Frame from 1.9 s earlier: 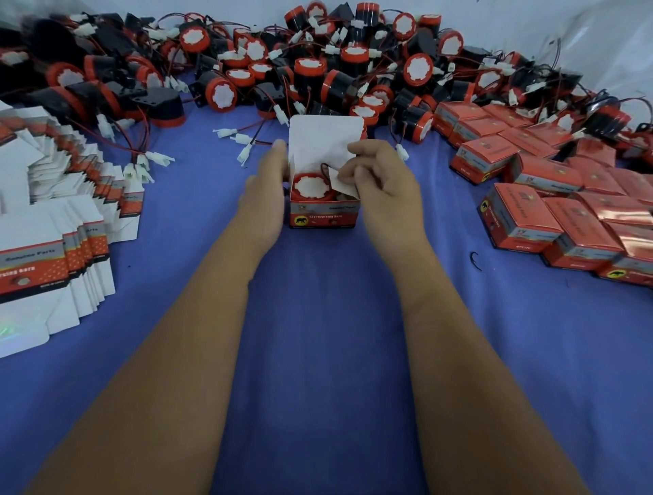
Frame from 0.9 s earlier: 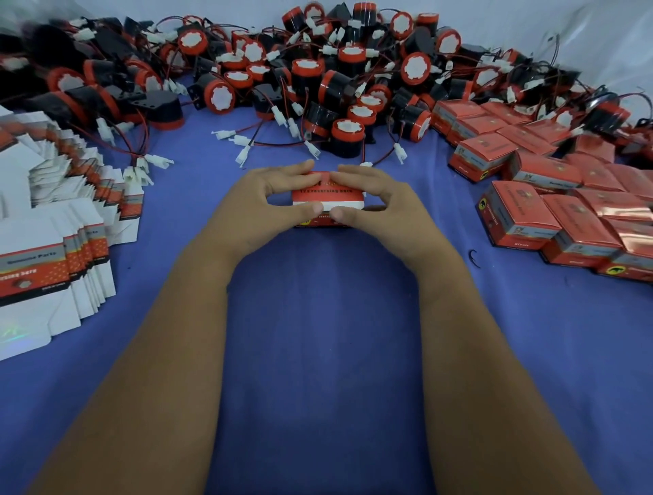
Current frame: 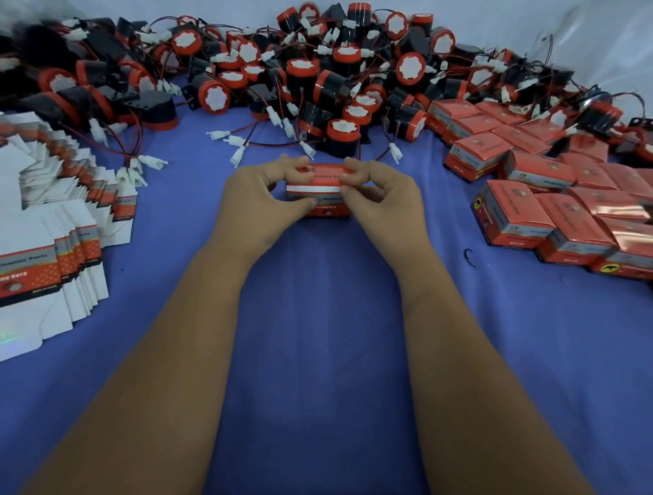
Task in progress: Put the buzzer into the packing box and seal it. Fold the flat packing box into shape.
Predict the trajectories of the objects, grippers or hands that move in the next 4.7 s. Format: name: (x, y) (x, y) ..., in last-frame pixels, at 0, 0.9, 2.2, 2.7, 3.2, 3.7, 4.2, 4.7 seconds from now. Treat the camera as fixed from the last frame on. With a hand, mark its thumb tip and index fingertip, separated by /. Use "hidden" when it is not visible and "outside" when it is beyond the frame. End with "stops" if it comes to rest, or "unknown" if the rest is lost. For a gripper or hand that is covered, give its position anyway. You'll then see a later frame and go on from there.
red packing box: (319, 190) (440, 176) (445, 181) stops
red packing box: hidden hidden hidden hidden (314, 138) (325, 164) (299, 138) (318, 155)
red packing box: hidden hidden (19, 223) (117, 183) (231, 137) (238, 144) (165, 151) (165, 151)
left hand: (312, 200)/(312, 176) (282, 187)/(307, 183) (226, 183)/(216, 165) unknown
right hand: (346, 190)/(344, 188) (435, 183)/(459, 185) unknown

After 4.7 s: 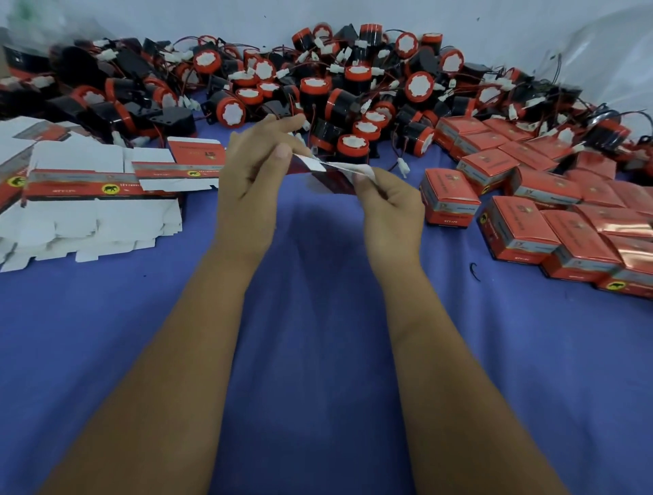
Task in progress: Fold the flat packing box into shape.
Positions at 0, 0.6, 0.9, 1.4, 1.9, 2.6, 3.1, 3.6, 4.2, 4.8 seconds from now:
red packing box: (329, 171) (332, 170) (334, 175) (338, 177) (341, 179) (326, 200) (331, 205) (326, 206) (323, 207) (332, 212)
left hand: (283, 149)/(307, 158) (303, 149)/(316, 128) (303, 156)/(321, 160) (307, 177)/(323, 173) (339, 180)/(308, 118) (304, 178)/(320, 147) (317, 183)/(328, 146) (304, 179)/(318, 135) (295, 178)/(320, 135) (315, 192)/(331, 155)
right hand: (359, 174)/(346, 163) (365, 170)/(351, 176) (369, 164)/(354, 175) (370, 165)/(361, 158) (355, 164)/(353, 159) (335, 185)/(331, 168) (345, 185)/(333, 176) (338, 186)/(329, 175) (343, 186)/(331, 176) (350, 189)/(338, 171)

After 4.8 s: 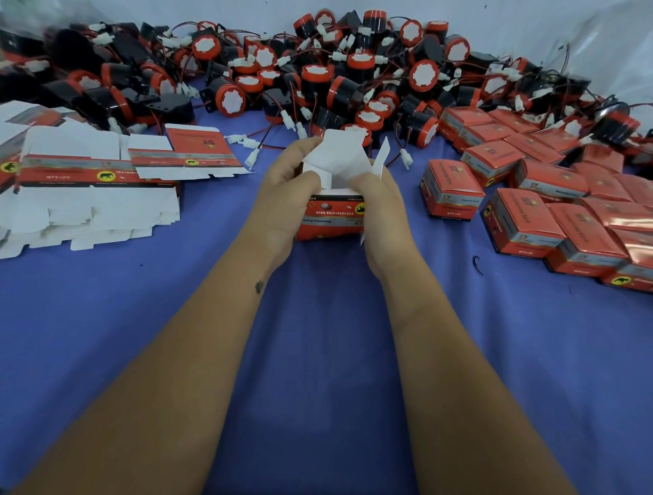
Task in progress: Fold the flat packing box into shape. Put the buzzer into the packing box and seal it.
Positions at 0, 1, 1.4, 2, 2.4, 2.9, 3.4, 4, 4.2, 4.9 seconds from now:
red packing box: (333, 202) (329, 199) (327, 202) (327, 191) (344, 170) (302, 152) (269, 147) (280, 135) (334, 145) (309, 171)
red and black buzzer: (358, 137) (358, 137) (358, 137) (358, 137) (358, 137) (358, 137) (376, 147) (368, 158) (371, 159) (385, 159)
left hand: (316, 181)/(333, 143) (303, 169)/(308, 130) (304, 169)/(319, 171) (305, 173)/(313, 148) (335, 159)/(302, 109) (319, 175)/(279, 141) (288, 160)/(245, 143) (292, 146)/(264, 134) (313, 145)/(341, 154) (327, 187)/(282, 156)
right hand: (352, 179)/(340, 160) (345, 185)/(340, 145) (354, 177)/(343, 174) (362, 163)/(354, 160) (375, 160)/(374, 140) (369, 189)/(384, 157) (346, 214)/(359, 231) (377, 193)/(385, 173) (374, 200)/(363, 194) (384, 178)/(416, 152)

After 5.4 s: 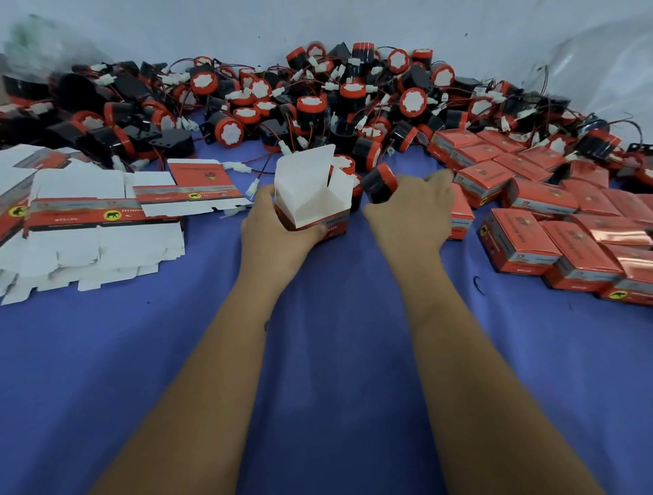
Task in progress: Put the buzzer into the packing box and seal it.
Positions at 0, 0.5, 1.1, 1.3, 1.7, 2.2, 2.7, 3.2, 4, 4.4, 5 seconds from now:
red packing box: (314, 202) (325, 233) (316, 232) (328, 226) (326, 230) (334, 227) (337, 229) (332, 228) (332, 232) (330, 237) (332, 240)
red and black buzzer: (380, 184) (323, 196) (332, 215) (332, 221) (318, 226) (319, 227) (319, 226) (318, 226) (317, 228) (326, 234) (329, 235)
left hand: (327, 221)/(289, 182) (335, 239)/(309, 195) (329, 248)/(319, 198) (324, 250)/(320, 196) (323, 241)/(314, 194) (325, 217)/(318, 185) (327, 210)/(318, 180) (324, 215)/(317, 180) (322, 217)/(319, 189) (326, 191)/(324, 193) (328, 193)/(318, 204)
right hand: (379, 202)/(391, 201) (362, 224)/(345, 167) (319, 221)/(333, 187) (317, 227)/(328, 194) (346, 201)/(339, 199) (394, 161)/(379, 163) (335, 177)/(319, 192) (346, 217)/(345, 192) (354, 205)/(357, 179) (341, 216)/(334, 195) (349, 225)/(347, 211)

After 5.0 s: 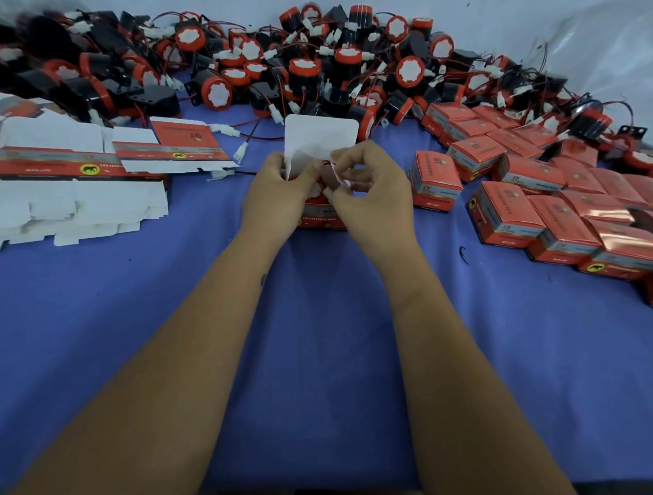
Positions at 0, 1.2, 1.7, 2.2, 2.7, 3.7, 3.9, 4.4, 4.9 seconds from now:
red packing box: (320, 204) (326, 206) (327, 208) (328, 211) (332, 210) (335, 209) (336, 205) (336, 204) (332, 196)
left hand: (318, 155)/(307, 168) (313, 153)/(314, 168) (332, 176)/(322, 164) (332, 153)/(309, 178) (326, 175)/(318, 168) (304, 188)/(320, 178) (311, 196)/(317, 171) (316, 185)/(322, 171) (314, 197)/(313, 166)
right hand: (338, 188)/(336, 173) (348, 186)/(345, 191) (342, 192)/(339, 195) (339, 194)/(343, 206) (336, 180)/(361, 161) (341, 196)/(337, 177) (332, 211)/(335, 176) (336, 194)/(335, 171) (353, 191)/(347, 173)

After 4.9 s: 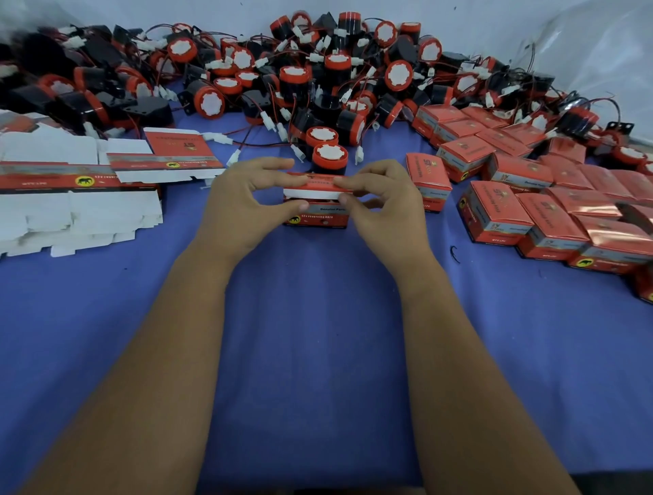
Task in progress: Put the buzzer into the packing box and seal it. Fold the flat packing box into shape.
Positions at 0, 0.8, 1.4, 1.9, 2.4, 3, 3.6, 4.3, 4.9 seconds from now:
red packing box: (316, 201) (332, 199) (337, 199) (440, 193) stops
red packing box: (165, 157) (165, 157) (165, 157) (180, 158) (299, 170) (306, 132) (317, 183) (330, 189) (292, 167)
left hand: (305, 201)/(303, 172) (319, 201)/(320, 198) (306, 178)/(309, 171) (208, 201)/(191, 178) (276, 156)/(285, 158) (313, 165)/(283, 102) (352, 225)/(308, 137) (351, 225)/(353, 190) (249, 129)/(249, 128)
right hand: (343, 195)/(337, 177) (344, 203)/(338, 188) (327, 210)/(341, 190) (386, 189)/(392, 165) (306, 185)/(309, 149) (314, 194)/(328, 202) (333, 189)/(325, 174) (346, 197)/(345, 178) (303, 201)/(302, 146)

